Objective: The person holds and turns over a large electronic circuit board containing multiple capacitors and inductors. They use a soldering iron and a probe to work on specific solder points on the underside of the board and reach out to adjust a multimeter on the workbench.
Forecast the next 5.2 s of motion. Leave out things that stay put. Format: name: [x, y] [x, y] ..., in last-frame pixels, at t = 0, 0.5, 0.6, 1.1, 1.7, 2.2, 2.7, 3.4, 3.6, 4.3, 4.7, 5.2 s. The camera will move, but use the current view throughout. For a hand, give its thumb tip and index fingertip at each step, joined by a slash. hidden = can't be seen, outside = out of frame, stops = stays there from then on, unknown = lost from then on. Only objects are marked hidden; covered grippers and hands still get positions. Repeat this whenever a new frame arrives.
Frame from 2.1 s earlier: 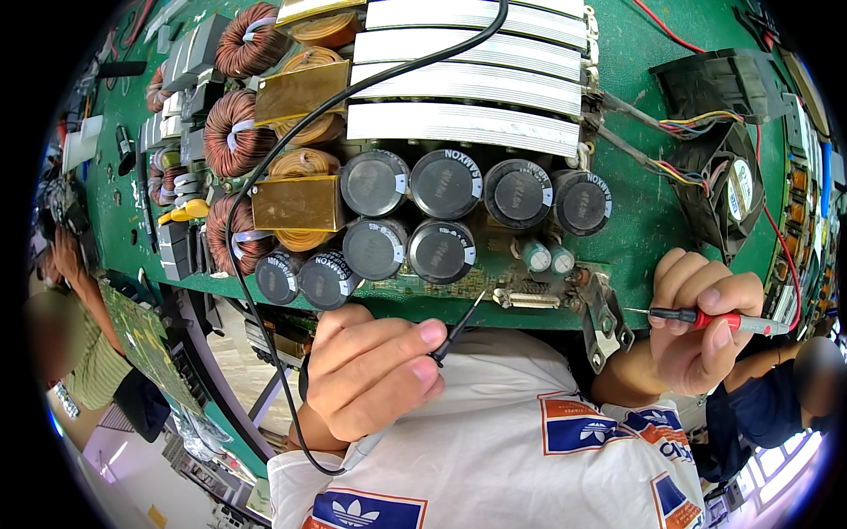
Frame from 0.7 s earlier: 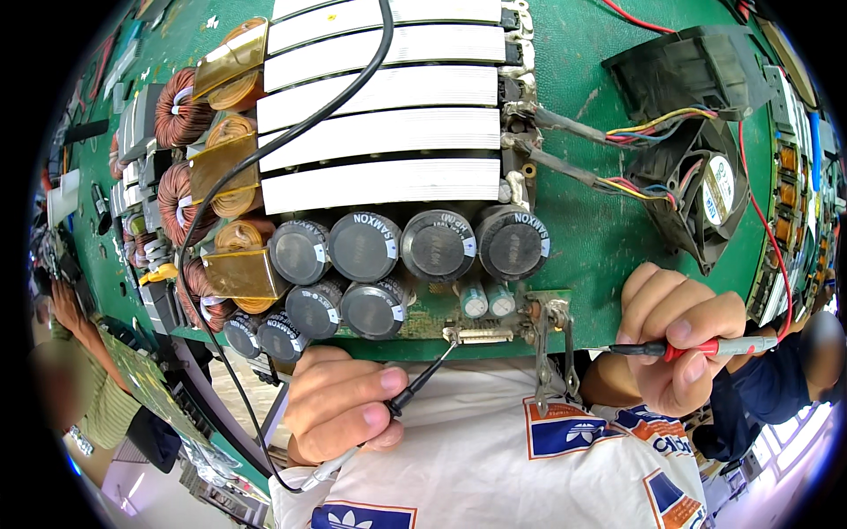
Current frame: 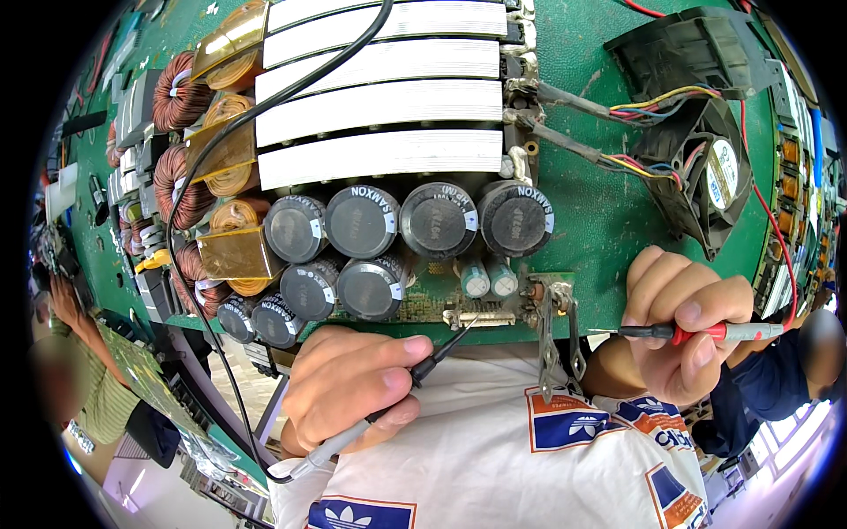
black and grey multimeter probe: [377, 414] [373, 410] [374, 411] [370, 413] [358, 429] [383, 432] [388, 431] [388, 433] [389, 433] [334, 472] [239, 483] [216, 467]
red and grey multimeter probe: [699, 332] [697, 327] [696, 328] [696, 333] [694, 302] [697, 312] [702, 319] [703, 324] [704, 321] [705, 301] hidden hidden
left hand: [431, 399]/[401, 372] [422, 390]/[396, 367] [422, 389]/[395, 369] [409, 414]/[386, 366] [408, 447]/[376, 396] [428, 415]/[408, 401] [436, 412]/[417, 398] [439, 414]/[416, 397] [440, 412]/[416, 397] [364, 486]/[355, 439] [259, 510]/[266, 451] [228, 487]/[243, 435]
right hand: [700, 355]/[693, 312] [703, 354]/[696, 304] [703, 353]/[695, 302] [703, 360]/[692, 311] [710, 348]/[706, 281] [718, 348]/[708, 301] [716, 353]/[705, 309] [720, 356]/[710, 308] [720, 354]/[710, 308] [702, 309]/[675, 284] unknown

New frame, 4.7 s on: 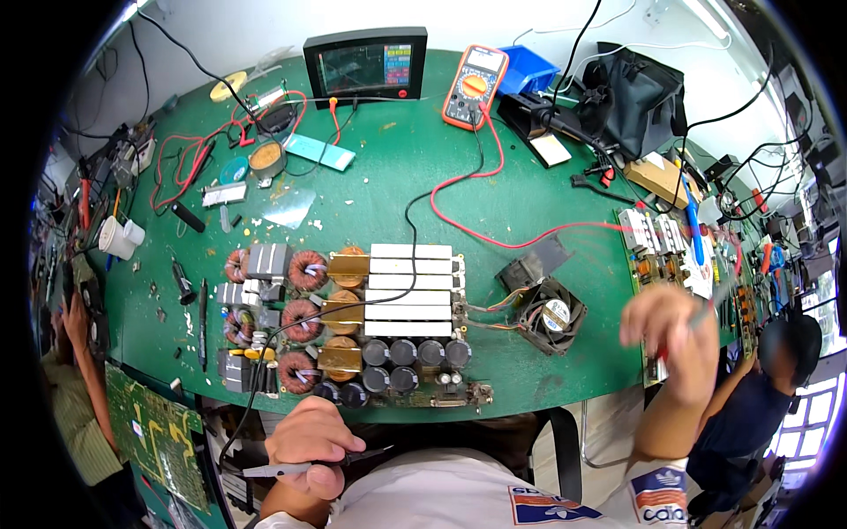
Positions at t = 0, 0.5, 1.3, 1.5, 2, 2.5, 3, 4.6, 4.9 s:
black and grey multimeter probe: [312, 466] [275, 475] [361, 443] [381, 426] [386, 423] [384, 427] [385, 434] [389, 424] [393, 423]
red and grey multimeter probe: [686, 328] [487, 65] [577, 389] [555, 348] [506, 353] [495, 418] [508, 447] [495, 454] [488, 457]
left hand: [327, 476]/[335, 450] [290, 481]/[305, 457] [399, 438]/[397, 421] [413, 422]/[411, 405] [419, 419]/[412, 402] [417, 422]/[410, 404] [416, 431]/[410, 408] [420, 422]/[403, 401] [423, 419]/[411, 400]
right hand: [675, 318]/[647, 334] [492, 78]/[494, 73] [599, 383]/[555, 377] [558, 343]/[532, 341] [506, 347]/[488, 354] [465, 437]/[473, 400] [484, 459]/[505, 438] [455, 450]/[476, 427] [451, 451]/[473, 429]

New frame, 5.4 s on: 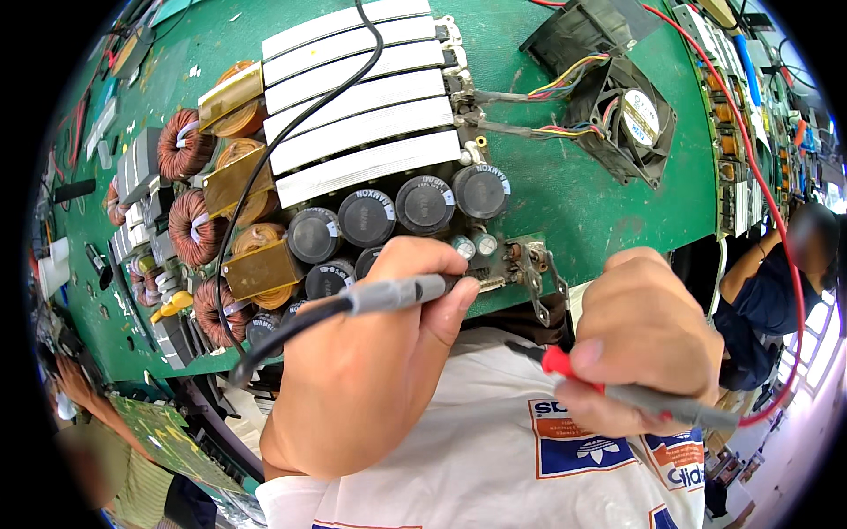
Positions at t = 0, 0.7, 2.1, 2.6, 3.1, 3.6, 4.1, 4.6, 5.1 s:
black and grey multimeter probe: [417, 290] [437, 270] [441, 282] [440, 281] [447, 274] [463, 282] [467, 256] [426, 261] [411, 269]
red and grey multimeter probe: [602, 386] [574, 345] [567, 348] [567, 347] [556, 345] [542, 334] [535, 320] [512, 328] [510, 322]
left hand: [464, 280]/[447, 272] [468, 278]/[451, 271] [470, 282]/[459, 275] [472, 283]/[457, 275] [473, 288]/[460, 276] [483, 300]/[457, 295] [488, 290]/[466, 271] [463, 283]/[448, 266] [447, 282]/[437, 266]
right hand: [551, 390]/[572, 348] [530, 344]/[551, 318] [520, 354]/[542, 322] [519, 353]/[543, 316] [516, 349]/[529, 321] [508, 342]/[518, 319] [504, 337]/[520, 317] [496, 354]/[504, 326] [495, 345]/[496, 317]

